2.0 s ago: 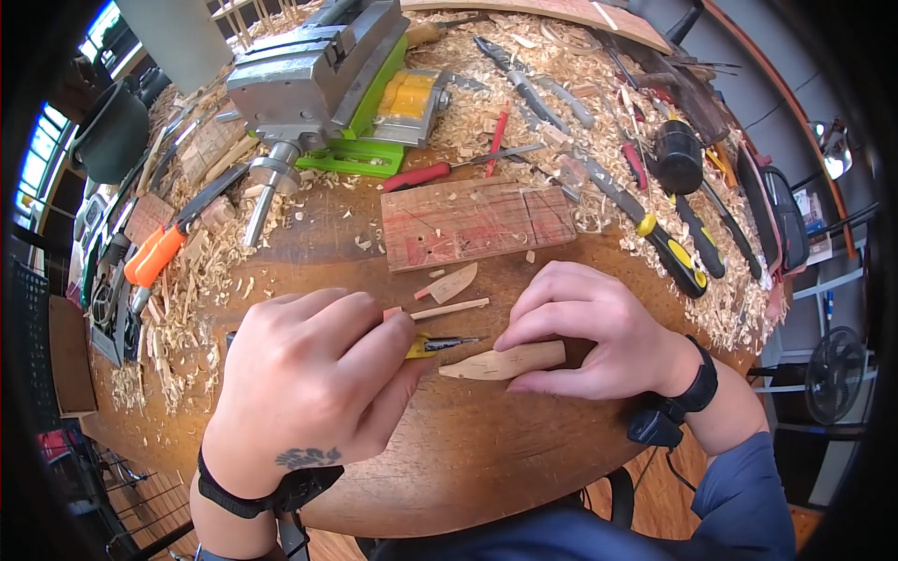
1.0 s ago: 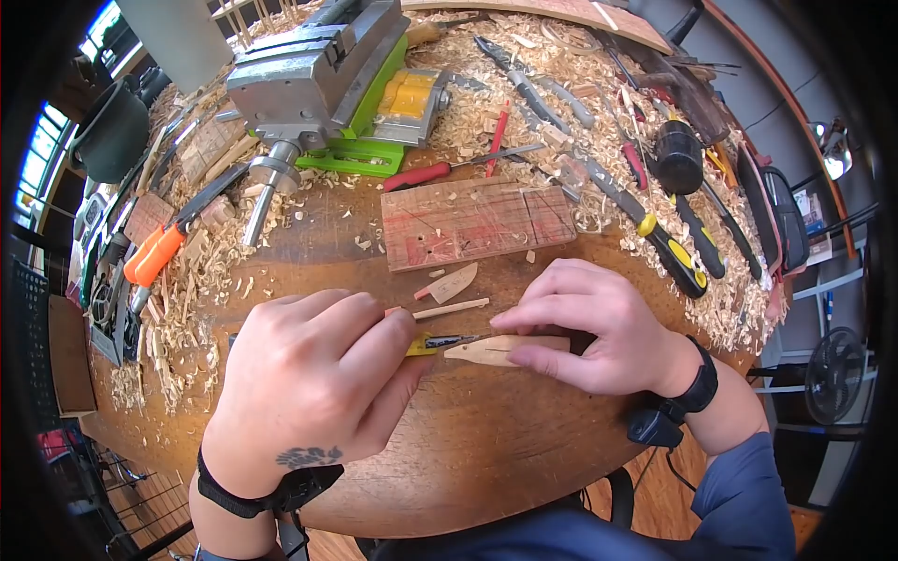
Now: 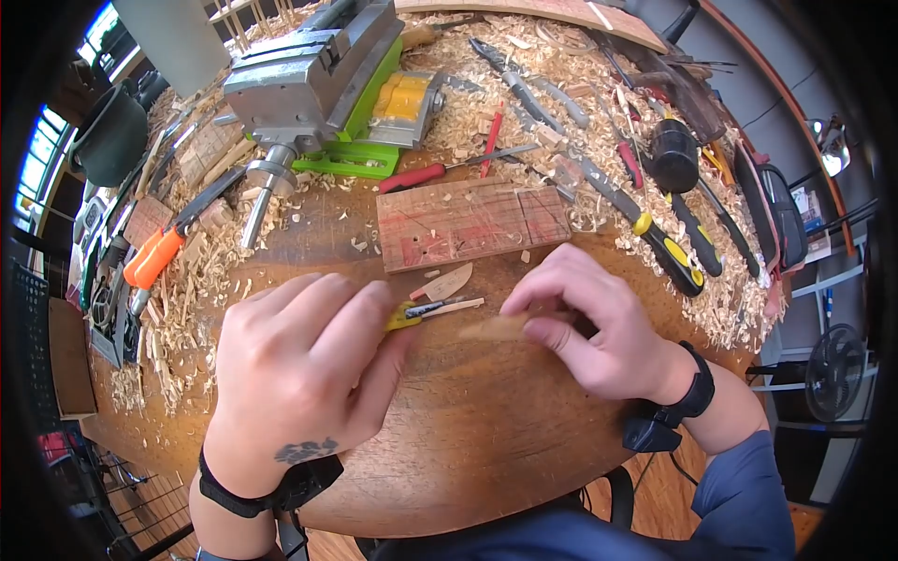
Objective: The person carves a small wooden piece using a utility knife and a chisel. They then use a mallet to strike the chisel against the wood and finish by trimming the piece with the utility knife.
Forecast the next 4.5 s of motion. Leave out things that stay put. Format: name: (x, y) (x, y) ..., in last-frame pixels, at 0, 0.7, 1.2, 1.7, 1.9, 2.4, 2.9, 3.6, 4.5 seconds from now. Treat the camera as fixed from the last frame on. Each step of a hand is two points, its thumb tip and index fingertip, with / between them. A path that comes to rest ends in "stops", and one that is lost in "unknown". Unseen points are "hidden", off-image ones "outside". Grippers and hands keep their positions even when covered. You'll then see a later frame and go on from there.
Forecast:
yellow utility knife: (401, 317) (450, 326) (456, 332) (462, 349) (465, 352) (475, 363) (478, 365) (490, 366) (482, 366)
tapered pale wooden carving: (505, 328) (530, 282) (492, 272) (532, 301) (541, 307) (540, 320) (534, 328) stops
left hand: (386, 341)/(383, 304) (418, 361)/(429, 314) (429, 367)/(435, 327) (431, 372)/(437, 334) (434, 380)/(442, 343) (443, 394)/(453, 354) (440, 400)/(454, 359) (434, 401)/(456, 359) (445, 402)/(459, 357)
right hand: (528, 325)/(506, 298) (552, 278)/(553, 222) (553, 280)/(550, 249) (584, 282)/(585, 266) (598, 281)/(593, 267) (583, 306)/(587, 290) (561, 329)/(573, 307) (553, 341)/(567, 319) (556, 331)/(563, 311)

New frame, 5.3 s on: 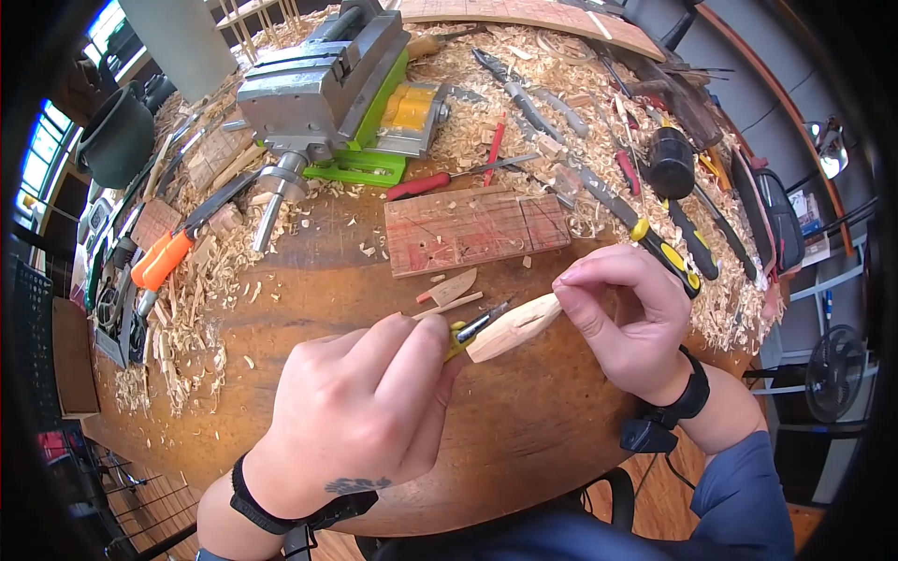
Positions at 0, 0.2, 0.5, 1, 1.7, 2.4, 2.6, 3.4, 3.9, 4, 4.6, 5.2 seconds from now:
yellow utility knife: (457, 337) (438, 306) (417, 288) (410, 308) (432, 347) (431, 371) (436, 372) (438, 375) (442, 379) (445, 380) (441, 382) (447, 377)
tapered pale wooden carving: (515, 327) (495, 325) (485, 332) (485, 340) (482, 336) (486, 339) stops
left hand: (434, 368)/(439, 333) (418, 337)/(426, 292) (385, 315)/(395, 266) (375, 328)/(392, 277) (410, 358)/(417, 320) (414, 389)/(412, 361) (417, 389)/(415, 361) (419, 394)/(417, 364) (425, 393)/(408, 397) (426, 393)/(408, 398) (420, 395)/(404, 392) (418, 395)/(401, 399)
right hand: (561, 289)/(566, 275) (549, 295)/(553, 283) (542, 312)/(536, 301) (541, 320)/(530, 316) (527, 335)/(522, 318) (520, 361)/(514, 329) (521, 363)/(514, 332) stops

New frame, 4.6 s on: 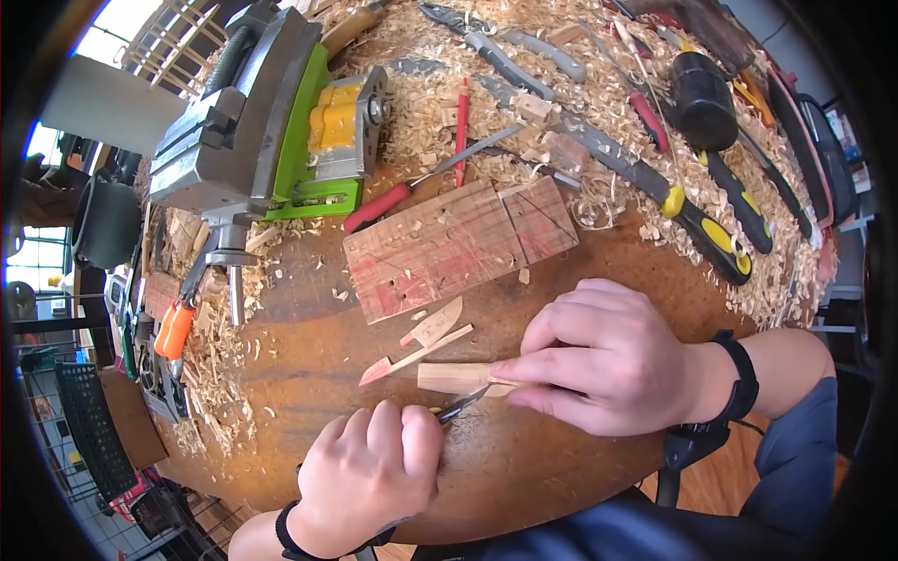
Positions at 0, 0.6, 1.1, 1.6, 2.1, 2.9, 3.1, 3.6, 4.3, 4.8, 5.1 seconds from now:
yellow utility knife: (443, 417) (449, 411) (458, 404) (462, 404) (448, 412) (457, 412) (460, 410) (458, 406) (448, 412) (445, 416) (439, 420)

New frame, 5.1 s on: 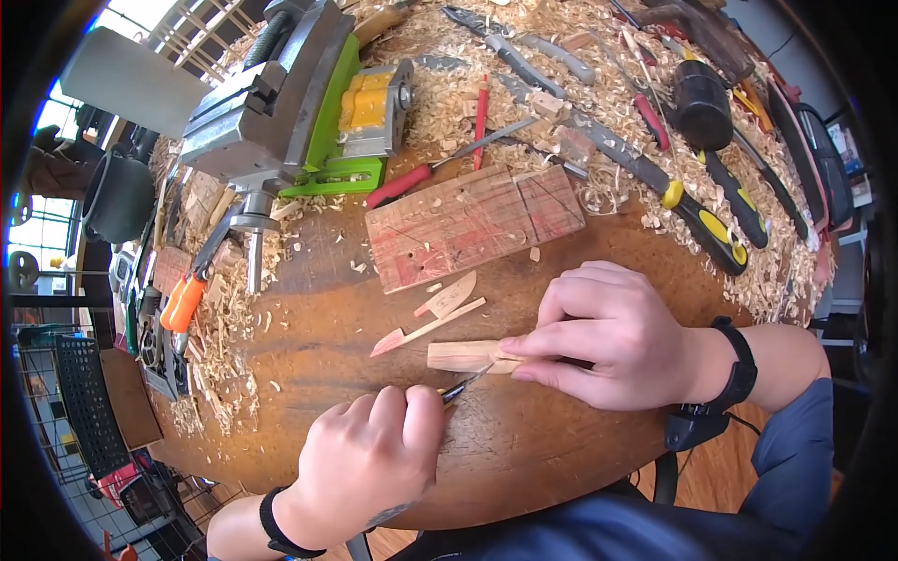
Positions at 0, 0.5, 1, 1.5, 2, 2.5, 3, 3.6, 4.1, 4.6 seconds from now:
yellow utility knife: (448, 396) (410, 408) (441, 400) (432, 397) (431, 406) (438, 407) (440, 402) (439, 401) (435, 407) (420, 418)
left hand: (429, 416)/(407, 421) (410, 420)/(385, 418) (421, 419)/(409, 408) (408, 424)/(398, 402) (413, 424)/(418, 382) (426, 426)/(422, 381) (422, 424)/(421, 376) (417, 419)/(422, 367) (406, 426)/(413, 368) (402, 441)/(405, 383)

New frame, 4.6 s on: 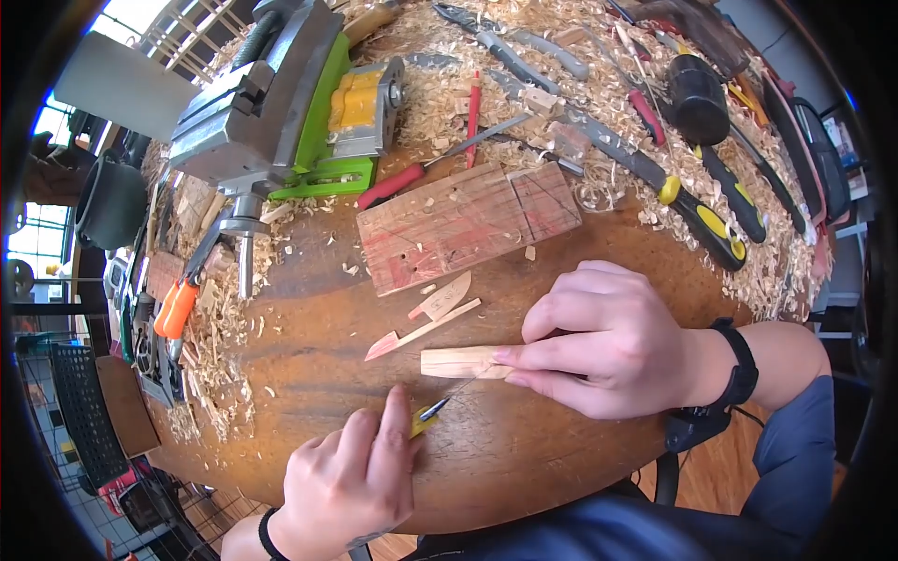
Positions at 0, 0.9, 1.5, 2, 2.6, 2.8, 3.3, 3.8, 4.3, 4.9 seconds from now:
yellow utility knife: (417, 422) (264, 405) (295, 397) (429, 404) (401, 416) (403, 415) (418, 410) (414, 422) (406, 429) (404, 432)
left hand: (398, 445)/(400, 387) (236, 383)/(282, 384) (312, 416)/(302, 387) (394, 437)/(421, 380) (397, 436)/(443, 379) (397, 436)/(446, 376) (404, 431)/(452, 377) (395, 454)/(442, 391) (384, 465)/(427, 401) (392, 452)/(434, 398)
right hand: (523, 372)/(529, 366) (527, 369)/(516, 353) (526, 369)/(516, 349) (532, 373)/(522, 350) (529, 373)/(520, 348) (527, 373)/(518, 347) (520, 372)/(512, 347) (518, 369)/(520, 358) stops

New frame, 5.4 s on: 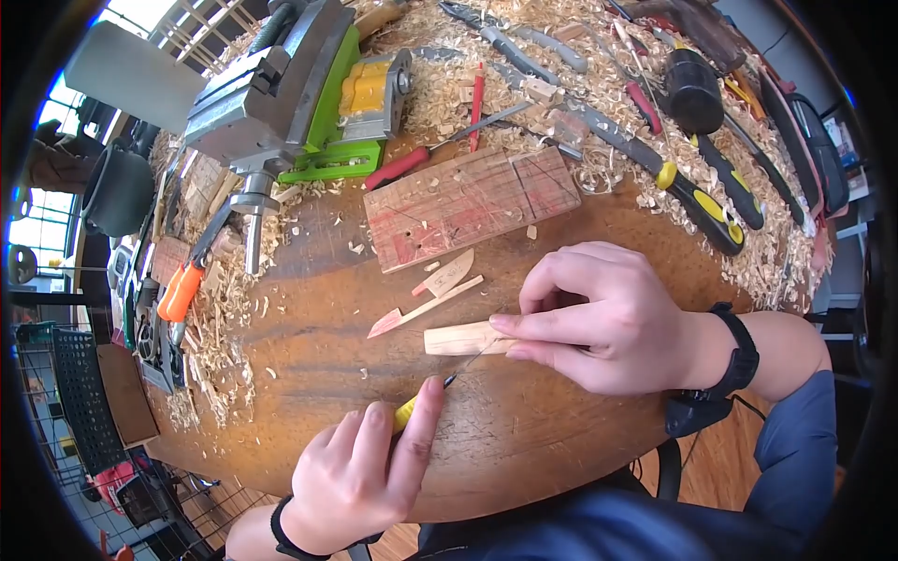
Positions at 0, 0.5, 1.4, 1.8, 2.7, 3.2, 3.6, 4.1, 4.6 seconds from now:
yellow utility knife: (404, 412) (405, 420) (391, 389) (370, 379) (375, 359) (373, 362) (370, 361) (366, 357) (357, 355)
tapered pale wooden carving: (484, 338) (481, 342) (491, 319) (491, 308) (487, 315) (487, 316) (486, 315) (486, 329) (488, 341)
left hand: (384, 443)/(427, 380) (389, 451)/(426, 384) (383, 419)/(436, 349) (380, 396)/(413, 356) (384, 373)/(421, 323) (381, 381)/(428, 322) (377, 384)/(428, 316) (382, 372)/(410, 322) (383, 369)/(407, 314)
right hand: (521, 349)/(515, 336) (523, 349)/(514, 336) (530, 340)/(513, 311) (533, 331)/(506, 304) (536, 347)/(511, 307) (543, 345)/(513, 309) (540, 345)/(510, 307) (545, 334)/(508, 309) (562, 317)/(522, 306)

